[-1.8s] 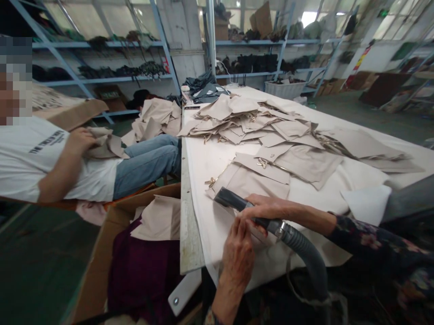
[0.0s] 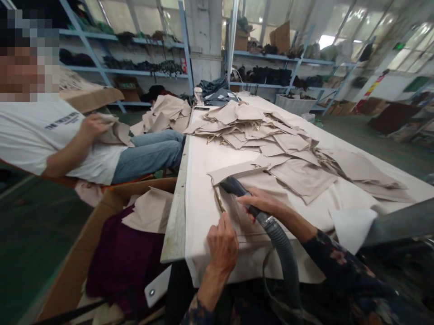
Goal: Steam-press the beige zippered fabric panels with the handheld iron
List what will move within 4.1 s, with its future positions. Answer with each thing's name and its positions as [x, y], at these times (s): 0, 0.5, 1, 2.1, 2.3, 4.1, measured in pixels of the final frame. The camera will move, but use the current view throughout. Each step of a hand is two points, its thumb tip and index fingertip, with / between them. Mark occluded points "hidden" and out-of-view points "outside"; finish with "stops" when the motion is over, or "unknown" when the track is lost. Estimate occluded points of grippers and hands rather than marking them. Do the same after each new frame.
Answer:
black handheld steam iron with hose: [245, 198] [242, 202] [234, 195] [234, 201] [241, 194] [306, 208]
right hand: [239, 200]/[245, 208] [235, 207]/[242, 213] [225, 196]/[231, 201] [229, 207]/[237, 211] [231, 197]/[238, 201] [297, 206]/[298, 212]

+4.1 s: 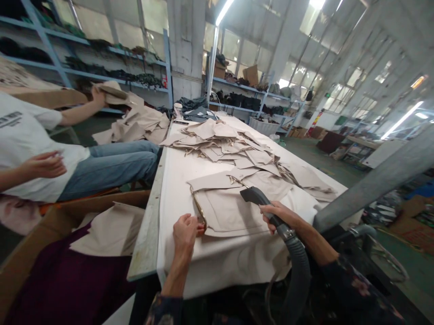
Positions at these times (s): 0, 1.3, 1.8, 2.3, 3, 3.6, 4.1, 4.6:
black handheld steam iron with hose: [266, 207] [265, 240] [263, 234] [249, 202] [269, 192] [281, 236] [261, 220] [254, 216]
beige zippered fabric panel: hidden [233, 204] [196, 178] [226, 205] [225, 194] [188, 211] [185, 209] [183, 209]
right hand: [260, 206]/[261, 211] [263, 247]/[266, 255] [262, 244]/[266, 253] [246, 217]/[250, 226] [270, 210]/[266, 217] [279, 246]/[281, 252] [256, 225]/[261, 233] [247, 219]/[253, 226]

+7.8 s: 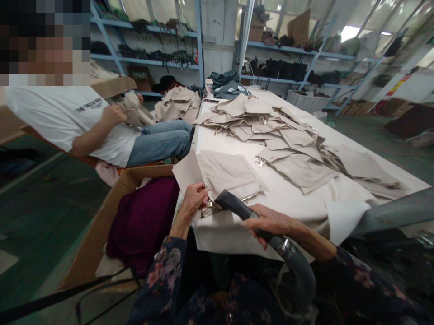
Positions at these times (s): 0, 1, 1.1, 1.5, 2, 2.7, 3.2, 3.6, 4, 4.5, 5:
black handheld steam iron with hose: [244, 214] [241, 210] [241, 206] [254, 204] [235, 216] [230, 209] [249, 202] [242, 208] [232, 202] [244, 200] [248, 197]
beige zippered fabric panel: [217, 179] [221, 178] [219, 177] [222, 182] stops
left hand: [211, 189]/[208, 194] [209, 190]/[205, 195] [210, 190]/[207, 197] [227, 219]/[228, 205] [227, 223]/[228, 208] [225, 224]/[228, 210] [225, 222]/[228, 208] [226, 222]/[228, 208] [220, 216]/[224, 209] [215, 201]/[218, 199] [220, 211]/[221, 215]
right hand: [242, 224]/[249, 228] [238, 221]/[244, 225] [235, 214]/[242, 220] [250, 220]/[259, 226] [233, 228]/[239, 232] [225, 218]/[235, 222] [244, 213]/[254, 221] [237, 218]/[245, 222] [223, 209]/[232, 212] [237, 204]/[243, 210] [241, 201]/[247, 207]

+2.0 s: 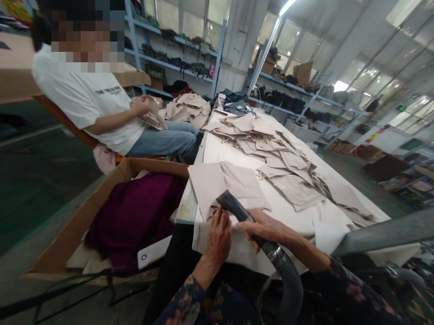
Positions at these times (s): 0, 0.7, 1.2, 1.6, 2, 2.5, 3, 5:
black handheld steam iron with hose: [243, 216] [239, 209] [257, 205] [249, 210] [240, 204] [250, 205] [254, 202] [314, 225]
beige zippered fabric panel: [227, 188] [225, 186] [225, 187] [225, 186] [224, 186] [226, 185] [224, 186] [161, 183]
left hand: [227, 225]/[231, 211] [226, 225]/[230, 212] [227, 223]/[231, 211] [227, 223]/[231, 211] [224, 217]/[227, 211] [220, 203]/[222, 201] [224, 212]/[223, 217] [269, 176]/[267, 180]
right hand: [240, 226]/[244, 231] [234, 216]/[242, 222] [252, 213]/[259, 222] [244, 218]/[251, 223] [231, 209]/[238, 213] [244, 207]/[248, 213] [248, 204]/[251, 211] [315, 230]/[305, 238]

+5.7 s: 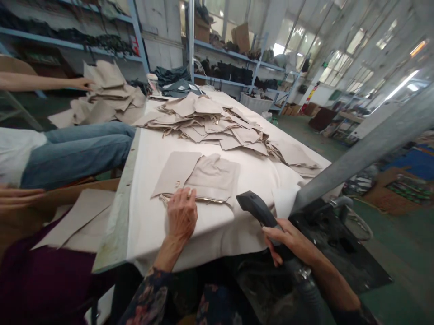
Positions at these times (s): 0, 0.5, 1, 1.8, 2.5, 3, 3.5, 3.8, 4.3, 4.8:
black handheld steam iron with hose: [264, 217] [247, 211] [246, 199] [215, 196] [207, 189] [205, 184] [220, 184] [228, 191] [197, 203] [198, 202]
beige zippered fabric panel: [198, 177] [189, 176] [186, 175] [192, 172] [197, 168] [200, 165] [206, 171] [201, 179] [192, 184] [184, 184]
left hand: [192, 201]/[195, 191] [196, 208]/[207, 197] [196, 208]/[207, 197] [175, 190]/[178, 188] [173, 194]/[175, 191] [173, 191]/[175, 188] [188, 195]/[191, 196] [192, 206]/[195, 198] [191, 210]/[197, 202] [190, 211]/[196, 204]
right hand: [263, 227]/[269, 240] [240, 214]/[246, 223] [239, 203]/[244, 212] [210, 204]/[216, 210] [202, 198]/[208, 199] [199, 188]/[206, 195] [214, 189]/[219, 197] [220, 198]/[229, 205] [189, 210]/[197, 213] [187, 207]/[196, 210]

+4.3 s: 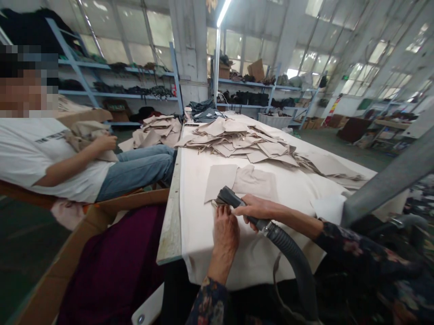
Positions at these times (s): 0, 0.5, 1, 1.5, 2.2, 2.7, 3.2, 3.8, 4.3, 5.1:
black handheld steam iron with hose: [241, 206] [242, 204] [232, 205] [272, 202] [258, 205] [256, 200] [255, 201] [293, 200] [317, 224] [315, 231]
beige zippered fabric panel: [241, 184] [237, 184] [242, 187] [243, 185] [245, 182] [243, 179] [242, 179] [243, 185] [246, 188] [255, 183]
left hand: [232, 215]/[236, 208] [232, 216]/[235, 210] [219, 204]/[227, 211] [231, 187]/[226, 190] [225, 191]/[225, 192] [226, 191]/[225, 192] [225, 190]/[224, 190] [224, 190]/[223, 191] [228, 212]/[230, 208] [239, 185]/[235, 185]
right hand: [234, 211]/[241, 215] [233, 208]/[240, 212] [225, 194]/[227, 208] [264, 211]/[270, 215] [255, 214]/[260, 218] [255, 210]/[257, 210] [258, 215]/[259, 215] [292, 211]/[295, 217] [313, 233]/[320, 243] [316, 243]/[318, 247]

